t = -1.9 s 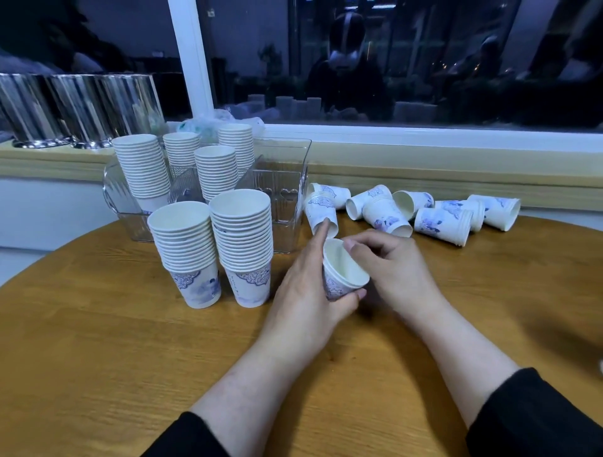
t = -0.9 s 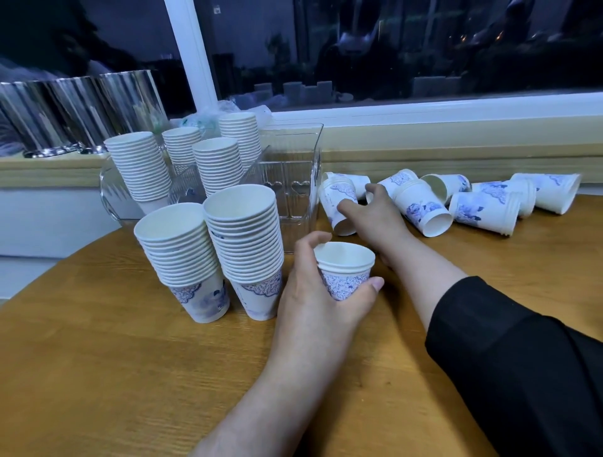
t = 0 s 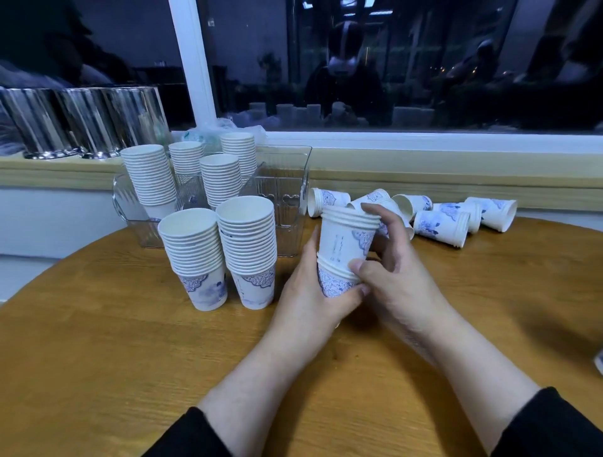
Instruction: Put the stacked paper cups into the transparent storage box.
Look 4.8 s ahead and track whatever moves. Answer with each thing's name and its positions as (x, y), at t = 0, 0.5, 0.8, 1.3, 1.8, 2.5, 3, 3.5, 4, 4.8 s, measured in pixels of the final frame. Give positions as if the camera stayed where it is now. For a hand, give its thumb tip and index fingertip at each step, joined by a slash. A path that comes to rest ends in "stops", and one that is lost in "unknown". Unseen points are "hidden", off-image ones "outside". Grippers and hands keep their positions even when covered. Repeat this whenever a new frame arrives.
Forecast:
short stack of paper cups: (337, 281) (327, 275) (248, 204) (164, 189) hidden hidden hidden hidden hidden hidden
short stack of paper cups: (347, 237) (334, 241) (243, 135) (144, 138) hidden hidden hidden hidden hidden hidden
tall stack of paper cups: (196, 259) (196, 259) (196, 259) (196, 259) (195, 243) (199, 235) (238, 136) (277, 155) (276, 183) (271, 197)
tall stack of paper cups: (249, 252) (249, 252) (249, 252) (249, 252) (249, 252) (256, 226) (290, 104) (285, 137) (282, 163) (282, 163)
left hand: (370, 290)/(330, 231) (356, 285)/(303, 212) (202, 272)/(212, 252) (184, 281)/(149, 230) (201, 281)/(155, 239) (218, 252)/(179, 212) (255, 143)/(205, 102) (284, 178)/(241, 118) (287, 193)/(244, 142) (334, 228)/(336, 209)
right hand: (352, 262)/(360, 209) (324, 265)/(335, 244) (261, 173)/(282, 164) (134, 158)/(180, 157) (239, 249)/(263, 203) (237, 245)/(263, 173) (269, 108)/(300, 65) (294, 155)/(285, 148) (277, 169)/(274, 171) (389, 210)/(384, 203)

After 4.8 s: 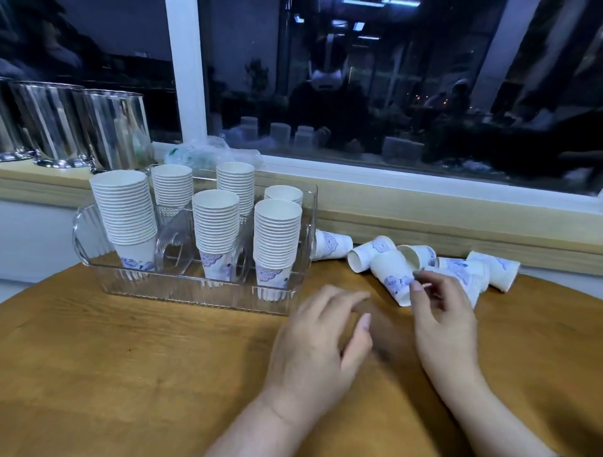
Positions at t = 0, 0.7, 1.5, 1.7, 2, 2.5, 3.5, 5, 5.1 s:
short stack of paper cups: (394, 276) (403, 275) (396, 314) (387, 309) (378, 309) (362, 296) (358, 300) (348, 303) (352, 303)
short stack of paper cups: (454, 284) (454, 284) (452, 288) (470, 285) (413, 276) (368, 274) hidden hidden hidden
blue-patterned paper cup: (370, 253) (370, 253) (370, 253) (370, 253) (370, 253) (370, 253) (381, 270) hidden hidden
short stack of paper cups: (332, 245) (332, 245) (332, 245) (332, 245) (332, 245) (332, 245) (332, 245) (428, 230) (422, 256)
left hand: (366, 317)/(368, 291) (398, 270)/(382, 253) (420, 341)/(383, 265) (407, 336)/(387, 278) (403, 331)/(372, 269) (383, 312)/(348, 254) (379, 322)/(354, 268) (372, 326)/(339, 268) (375, 328)/(343, 268)
right hand: (416, 283)/(413, 276) (403, 287)/(424, 263) (467, 290)/(476, 286) (495, 285)/(494, 275) (441, 283)/(441, 268) (392, 265)/(397, 247) (410, 267)/(394, 254) (452, 254)/(446, 251) (455, 266)/(447, 262)

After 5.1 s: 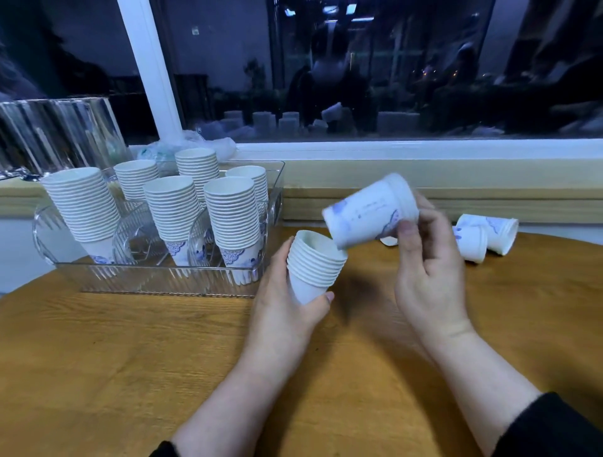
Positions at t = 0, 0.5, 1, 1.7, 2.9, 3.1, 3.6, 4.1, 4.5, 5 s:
short stack of paper cups: (312, 274) (321, 273) (323, 265) (330, 264) (369, 259) (368, 257) (365, 254) (362, 249) (361, 240) (351, 235)
short stack of paper cups: (370, 211) (330, 235) hidden hidden hidden hidden hidden hidden hidden hidden
blue-patterned paper cup: (389, 240) (389, 240) (401, 226) (356, 212) hidden hidden hidden hidden hidden hidden
blue-patterned paper cup: (470, 242) (470, 242) (470, 242) (470, 242) (458, 235) (466, 159) (388, 192) hidden hidden hidden
blue-patterned paper cup: (492, 232) (492, 232) (492, 232) (492, 232) (492, 232) (492, 232) (492, 232) (475, 232) (470, 207) (360, 183)
left hand: (334, 297)/(298, 239) (339, 298)/(304, 240) (343, 288)/(311, 234) (347, 294)/(318, 236) (383, 283)/(352, 227) (380, 282)/(352, 226) (378, 278)/(351, 219) (376, 271)/(352, 216) (374, 271)/(344, 215) (359, 271)/(335, 210)
right hand: (406, 218)/(398, 214) (391, 238)/(389, 219) (379, 239)/(395, 222) (387, 178)/(364, 207) (477, 227)/(478, 226) (507, 165)/(496, 156) (404, 177)/(386, 168) (483, 236)/(476, 234) (496, 205)/(497, 194) (381, 188)/(363, 171)

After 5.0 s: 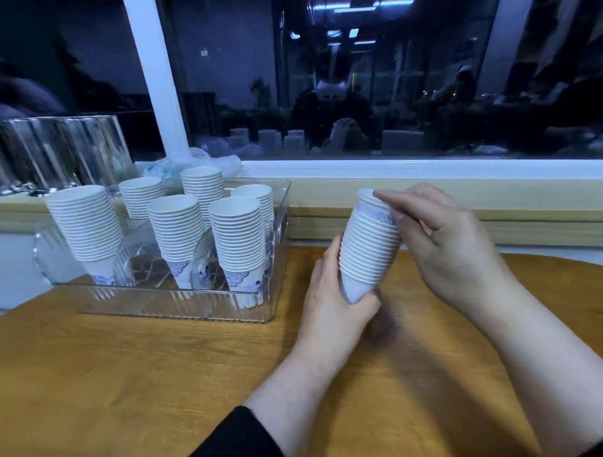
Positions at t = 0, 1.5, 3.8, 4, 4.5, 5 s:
short stack of paper cups: (365, 260) (259, 130) (257, 151) stops
tall stack of paper cups: hidden hidden (306, 269) (256, 140) (241, 194) (241, 194)
left hand: (374, 298)/(348, 232) (184, 269)/(185, 240) (208, 360)/(228, 300) (169, 316)/(187, 285) (177, 300)/(185, 281) (469, 444)/(484, 417)
right hand: (397, 212)/(378, 194) (230, 131)/(268, 74) (258, 304)/(334, 198) (205, 157)/(276, 70) (241, 207)/(290, 167) outside

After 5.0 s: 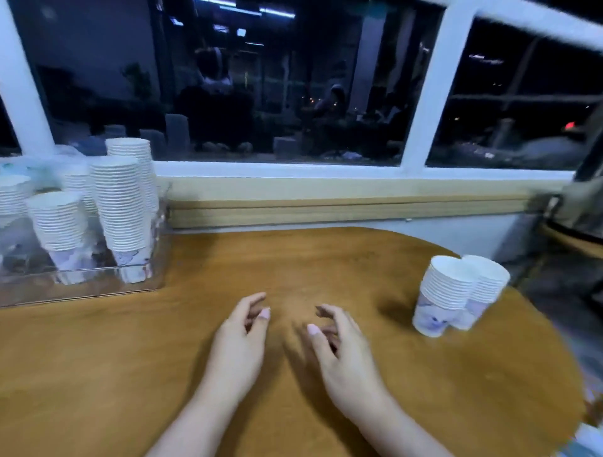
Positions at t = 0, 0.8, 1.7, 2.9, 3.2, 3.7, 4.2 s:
medium stack of paper cups: (443, 296) (447, 284) outside outside outside outside outside
medium stack of paper cups: (481, 289) (481, 289) (177, 273) (42, 127) (49, 140) outside hidden
left hand: (267, 312)/(272, 296) (447, 318)/(400, 262) (49, 315)/outside outside outside outside outside
right hand: (311, 326)/(312, 307) (474, 314)/(506, 297) (160, 294)/(191, 238) (30, 134)/(62, 110) (35, 147)/(77, 118) outside outside

